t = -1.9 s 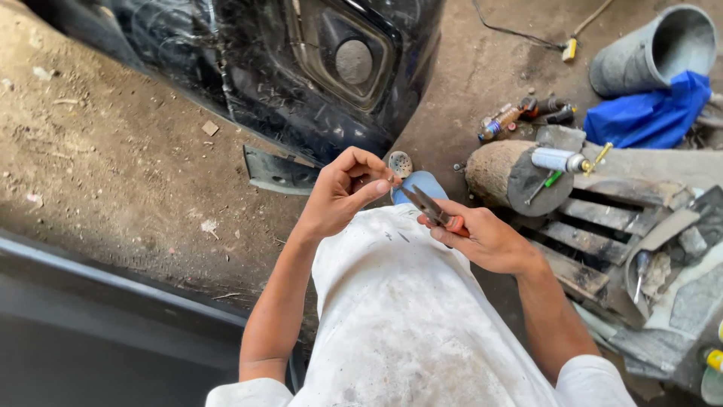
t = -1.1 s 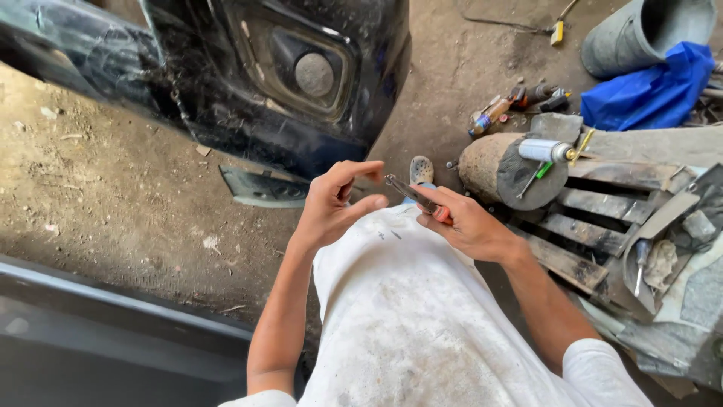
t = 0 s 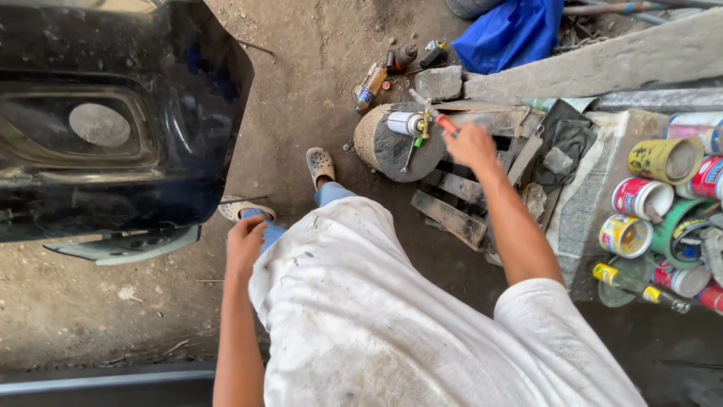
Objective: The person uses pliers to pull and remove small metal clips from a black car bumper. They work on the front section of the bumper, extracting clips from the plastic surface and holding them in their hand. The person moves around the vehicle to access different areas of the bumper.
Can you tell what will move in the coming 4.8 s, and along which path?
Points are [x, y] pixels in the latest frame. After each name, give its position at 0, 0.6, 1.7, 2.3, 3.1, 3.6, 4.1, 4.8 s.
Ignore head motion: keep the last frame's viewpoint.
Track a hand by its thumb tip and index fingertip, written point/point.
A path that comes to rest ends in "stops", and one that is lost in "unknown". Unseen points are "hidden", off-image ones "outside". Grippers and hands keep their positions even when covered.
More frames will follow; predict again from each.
orange-handled needle-nose pliers: [442, 120] [451, 104] [455, 103] [449, 107] [454, 111] stops
left hand: [259, 225]/[261, 218] [242, 309]/[240, 300] [242, 287]/[237, 283] [235, 279]/[230, 275] [280, 172]/[277, 163] [336, 158]/[335, 149] [337, 168]/[336, 158] [341, 170]/[340, 161]
right hand: [445, 134]/[455, 136] [467, 123]/[471, 120] [466, 114]/[475, 109] [463, 127]/[470, 115] [466, 126]/[474, 119] [465, 130]/[473, 124] stops

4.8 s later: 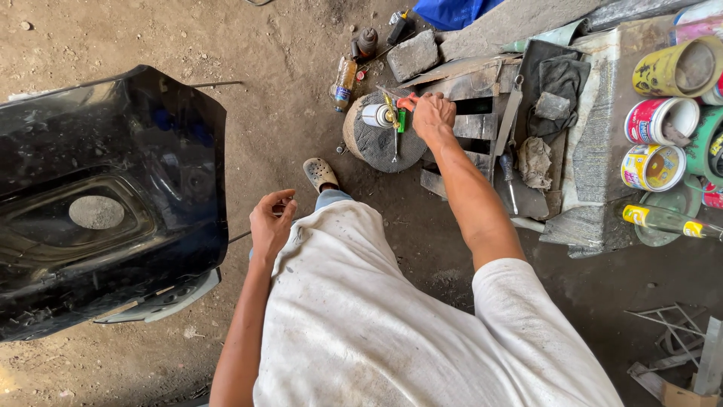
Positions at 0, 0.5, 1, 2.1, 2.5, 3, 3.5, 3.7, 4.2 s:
left hand: [293, 201]/[291, 191] [293, 201]/[291, 192] [290, 203]/[288, 190] [286, 222]/[286, 208] [285, 223]/[289, 209] [285, 220]/[288, 205] [286, 213]/[288, 204] stops

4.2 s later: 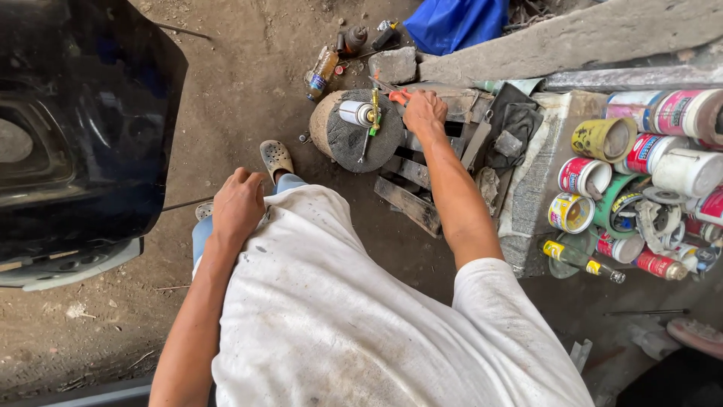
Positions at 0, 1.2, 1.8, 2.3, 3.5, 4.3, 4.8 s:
orange-handled needle-nose pliers: [396, 96] [402, 98] [234, 117] outside outside outside outside
left hand: [258, 187]/[265, 178] [230, 207]/[232, 188] [29, 257]/[34, 248] outside outside outside outside
right hand: [413, 112]/[416, 102] [412, 111]/[418, 104] [237, 136]/[251, 143] outside/[12, 245] outside outside outside

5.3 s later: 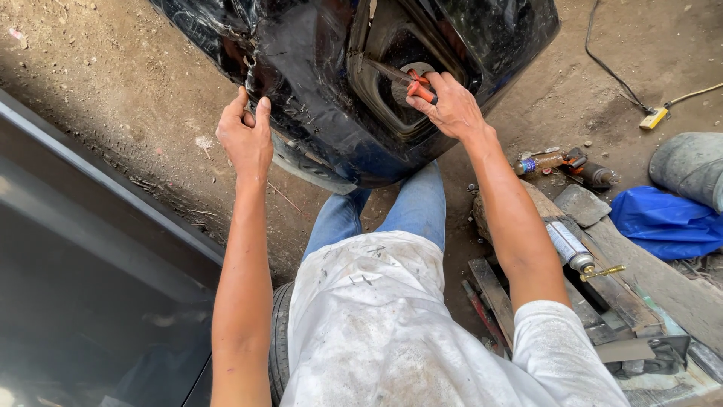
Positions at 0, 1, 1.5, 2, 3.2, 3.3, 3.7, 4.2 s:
orange-handled needle-nose pliers: [416, 85] [413, 84] [415, 86] [418, 95] [419, 96] [416, 100] [427, 135] [431, 239]
left hand: [266, 100]/[241, 87] [265, 100]/[241, 87] [266, 100]/[239, 86] [267, 102]/[243, 90] [260, 132]/[237, 119] [270, 154]/[255, 140] [300, 190]/[303, 179] [366, 208]/[364, 182]
right hand: [408, 102]/[424, 78] [424, 98]/[427, 82] [427, 105]/[430, 89] [423, 110]/[424, 83] [417, 111]/[427, 99] [414, 111]/[423, 99] [423, 149]/[428, 136] [425, 258]/[427, 238]

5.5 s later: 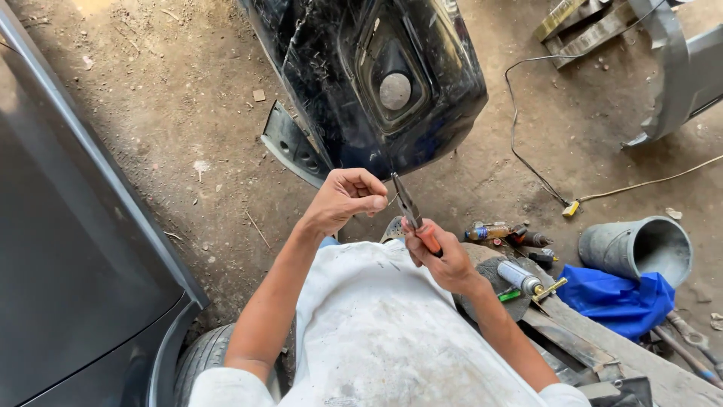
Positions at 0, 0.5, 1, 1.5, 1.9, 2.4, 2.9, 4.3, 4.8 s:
orange-handled needle-nose pliers: [417, 224] [400, 229] [400, 219] [408, 222] [406, 233] [410, 231] [419, 210] [396, 188] [392, 199]
small metal wire clip: [391, 201] [370, 205] [368, 172] [382, 170] [377, 191] [378, 188] [378, 165] [367, 143] [368, 142]
left hand: [383, 199]/[383, 192] [362, 205]/[363, 201] [369, 191]/[371, 191] [361, 195]/[372, 192] [367, 213]/[368, 190] [380, 214]/[370, 188] [390, 182]/[373, 170] [364, 145]/[366, 151] [361, 143]/[367, 143]
right hand: [412, 239]/[404, 229] [398, 251]/[390, 230] [397, 234]/[396, 205] [402, 235]/[398, 216] [398, 243]/[394, 226] [404, 242]/[399, 223] [417, 221]/[413, 194] [395, 209]/[401, 175] [393, 216]/[382, 198]

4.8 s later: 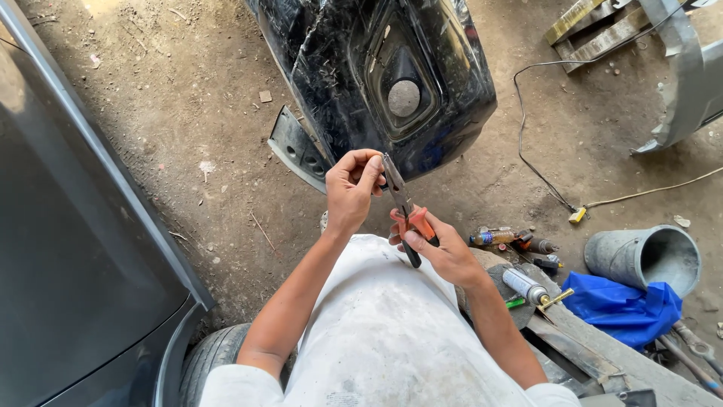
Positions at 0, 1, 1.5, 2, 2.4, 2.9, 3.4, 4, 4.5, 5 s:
orange-handled needle-nose pliers: [406, 215] [412, 207] [408, 200] [410, 195] [411, 191] [405, 197] [403, 225] [418, 241] [410, 238] [409, 230]
small metal wire clip: [383, 157] [401, 159] [372, 137] [384, 141] [384, 140] [381, 146] [383, 180] [397, 208] [380, 200] [382, 181]
left hand: [376, 159]/[382, 158] [390, 160]/[396, 160] [368, 143]/[369, 150] [377, 147]/[377, 154] [384, 153]/[383, 160] [379, 158]/[379, 168] [381, 199]/[388, 185] [390, 244]/[403, 224] [388, 226]/[393, 211] [392, 196]/[394, 189]
right hand: [407, 233]/[395, 214] [410, 230]/[399, 205] [404, 220]/[397, 199] [405, 209]/[409, 175] [408, 209]/[412, 177] [400, 217]/[396, 187] [403, 243]/[391, 229] [413, 257]/[395, 237] [401, 251]/[389, 240] [402, 243]/[385, 224]

